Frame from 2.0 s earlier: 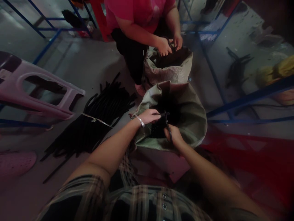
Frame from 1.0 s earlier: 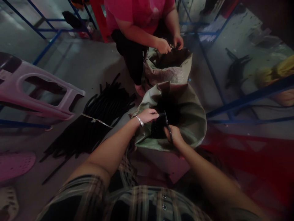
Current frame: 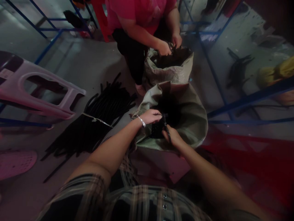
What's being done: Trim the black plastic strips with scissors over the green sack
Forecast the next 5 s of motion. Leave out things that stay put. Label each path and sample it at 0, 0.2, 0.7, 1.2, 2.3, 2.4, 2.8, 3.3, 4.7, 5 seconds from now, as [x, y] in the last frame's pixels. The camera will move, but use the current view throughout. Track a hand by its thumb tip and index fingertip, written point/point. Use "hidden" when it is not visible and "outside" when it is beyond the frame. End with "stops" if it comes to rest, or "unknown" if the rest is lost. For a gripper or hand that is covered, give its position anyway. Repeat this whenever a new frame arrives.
black-handled scissors: [166, 126] [166, 126] [166, 127] [168, 126] [169, 124] [169, 124] [166, 126] [167, 127] [170, 122] [170, 120]
right hand: [163, 131]/[163, 131] [163, 131]/[163, 131] [163, 131]/[164, 131] [165, 129]/[167, 133] [166, 128]/[167, 132] [165, 129]/[166, 131] [163, 130]/[164, 130] [164, 131]/[165, 134] [165, 124]/[165, 128] [168, 125]/[170, 125]

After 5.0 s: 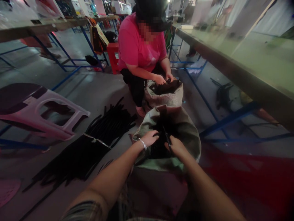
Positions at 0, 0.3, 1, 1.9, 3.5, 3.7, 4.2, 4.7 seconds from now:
black-handled scissors: [168, 139] [169, 132] [173, 130] [166, 134] [163, 146] stops
bunch of black plastic strips: [158, 145] [158, 141] [160, 139] [158, 137] [157, 144] stops
left hand: [158, 137]/[160, 135] [158, 131]/[160, 130] [160, 129]/[161, 130] [160, 126]/[160, 127] [160, 137]/[158, 139] [159, 137]/[158, 140] [161, 136]/[159, 139] [161, 136]/[160, 135]
right hand: [166, 144]/[168, 143] [166, 138]/[168, 138] [170, 135]/[172, 136] [164, 137]/[166, 141] [160, 152]/[160, 155] [160, 151]/[160, 154] [163, 149]/[162, 154] [162, 149]/[162, 150]

